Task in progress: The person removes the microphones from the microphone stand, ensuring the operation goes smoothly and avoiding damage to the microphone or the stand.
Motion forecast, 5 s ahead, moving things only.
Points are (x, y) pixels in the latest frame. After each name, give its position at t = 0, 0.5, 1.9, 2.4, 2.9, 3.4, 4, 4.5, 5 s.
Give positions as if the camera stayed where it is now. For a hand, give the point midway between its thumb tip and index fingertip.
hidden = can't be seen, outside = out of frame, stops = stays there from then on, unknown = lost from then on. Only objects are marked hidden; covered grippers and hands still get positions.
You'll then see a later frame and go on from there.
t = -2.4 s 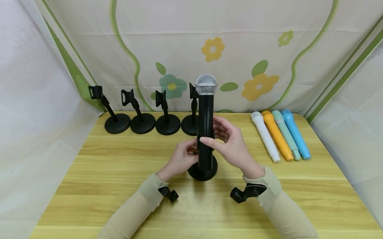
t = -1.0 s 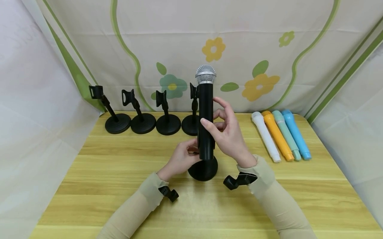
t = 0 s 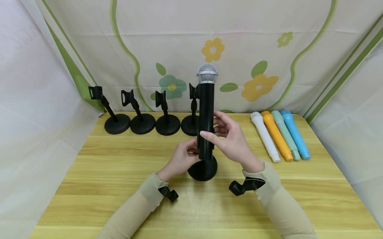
black microphone with silver head: (206, 112) (207, 106) (207, 98) (206, 96) (206, 95) (210, 89) (225, 81) (240, 85) (246, 95)
right hand: (205, 122) (206, 114) (205, 102) (204, 99) (204, 95) (208, 91) (224, 84) (237, 91) (243, 100)

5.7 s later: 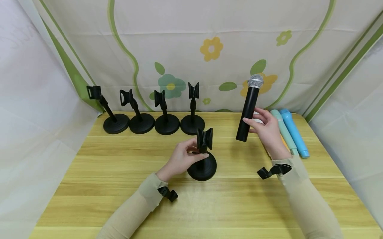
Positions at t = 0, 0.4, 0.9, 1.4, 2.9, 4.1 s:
black microphone with silver head: (249, 108) (250, 114) (248, 124) (248, 132) (253, 138) (253, 138)
right hand: (250, 112) (252, 117) (252, 125) (251, 132) (256, 139) (250, 126)

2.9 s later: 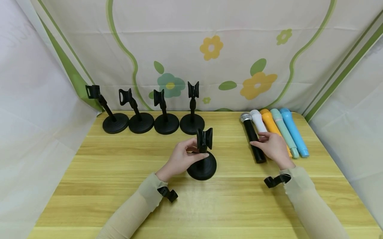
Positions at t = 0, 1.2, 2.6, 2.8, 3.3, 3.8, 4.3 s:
right hand: (256, 138) (250, 125) (213, 129) (209, 131) (206, 133) stops

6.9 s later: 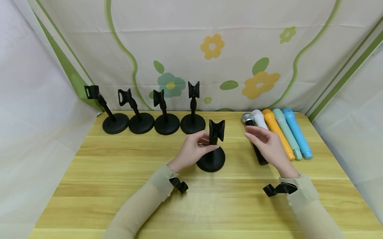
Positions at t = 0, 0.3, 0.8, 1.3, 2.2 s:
black desktop microphone stand: (212, 147) (217, 138) (221, 122) (224, 113) (223, 110)
left hand: (218, 144) (222, 135) (226, 119) (228, 109) (227, 103)
right hand: (248, 131) (252, 131) (260, 129) (262, 128) (263, 131)

